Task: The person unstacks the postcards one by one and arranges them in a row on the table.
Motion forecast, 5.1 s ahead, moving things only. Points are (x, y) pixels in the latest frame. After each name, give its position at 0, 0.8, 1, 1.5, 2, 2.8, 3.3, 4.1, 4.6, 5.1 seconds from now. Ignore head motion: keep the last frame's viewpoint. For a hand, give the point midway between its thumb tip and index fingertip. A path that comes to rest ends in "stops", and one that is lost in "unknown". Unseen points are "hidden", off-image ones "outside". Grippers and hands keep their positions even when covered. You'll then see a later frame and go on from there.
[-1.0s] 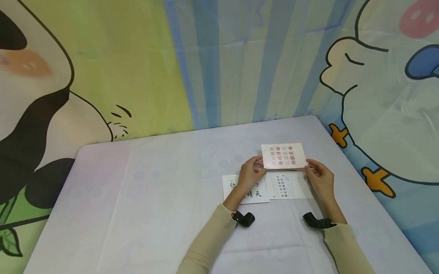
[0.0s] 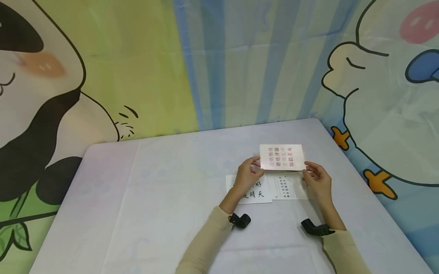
cream postcard with red and grey text: (282, 157) (271, 160) (268, 162) (261, 164) (255, 166) (242, 172) (231, 175) (215, 181) (208, 185) (205, 187)
left hand: (261, 164) (250, 167) (247, 168) (240, 172) (234, 175) (220, 181) (209, 186) (193, 193) (186, 196) (183, 197)
right hand: (305, 167) (293, 171) (290, 172) (283, 174) (277, 176) (265, 181) (254, 185) (237, 191) (230, 196) (227, 199)

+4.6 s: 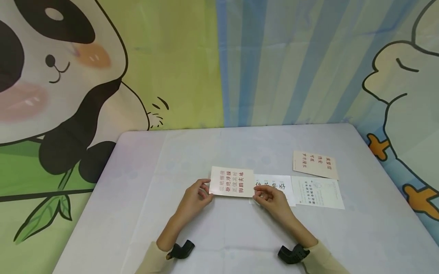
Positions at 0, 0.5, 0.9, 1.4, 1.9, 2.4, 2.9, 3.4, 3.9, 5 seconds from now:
left hand: (210, 190) (207, 191) (205, 193) (205, 194) (206, 194) (205, 194) (205, 195) (209, 191) (217, 189) (252, 183)
right hand: (253, 194) (250, 197) (248, 198) (248, 197) (248, 197) (249, 198) (249, 197) (249, 196) (262, 191) (302, 184)

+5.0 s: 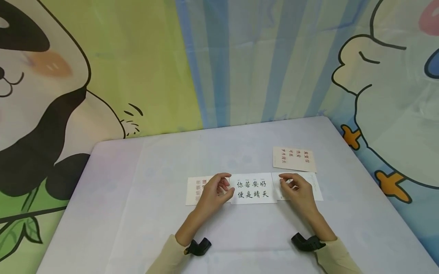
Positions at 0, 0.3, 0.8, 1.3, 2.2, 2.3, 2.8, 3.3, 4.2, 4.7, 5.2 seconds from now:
left hand: (231, 184) (236, 181) (249, 177) (259, 173) (275, 165) (273, 164) (273, 164) (275, 163) (273, 160) (271, 159) (267, 156)
right hand: (281, 180) (285, 178) (301, 176) (310, 171) (316, 169) (314, 169) (313, 171) (313, 171) (316, 166) (315, 163) (313, 162)

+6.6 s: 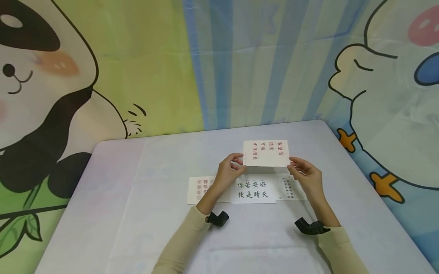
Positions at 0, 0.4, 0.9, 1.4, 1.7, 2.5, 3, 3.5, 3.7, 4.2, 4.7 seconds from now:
cream postcard with red text: (266, 153) (253, 156) (241, 160) (230, 163) (221, 166) (200, 173) (189, 178) (179, 181) (175, 183) (167, 187) (164, 190)
left hand: (244, 162) (231, 166) (219, 168) (208, 173) (200, 176) (177, 184) (166, 188) (154, 191) (150, 193) (142, 197) (138, 201)
right hand: (288, 162) (275, 165) (262, 169) (251, 173) (243, 176) (222, 182) (210, 187) (200, 192) (196, 194) (188, 199) (183, 200)

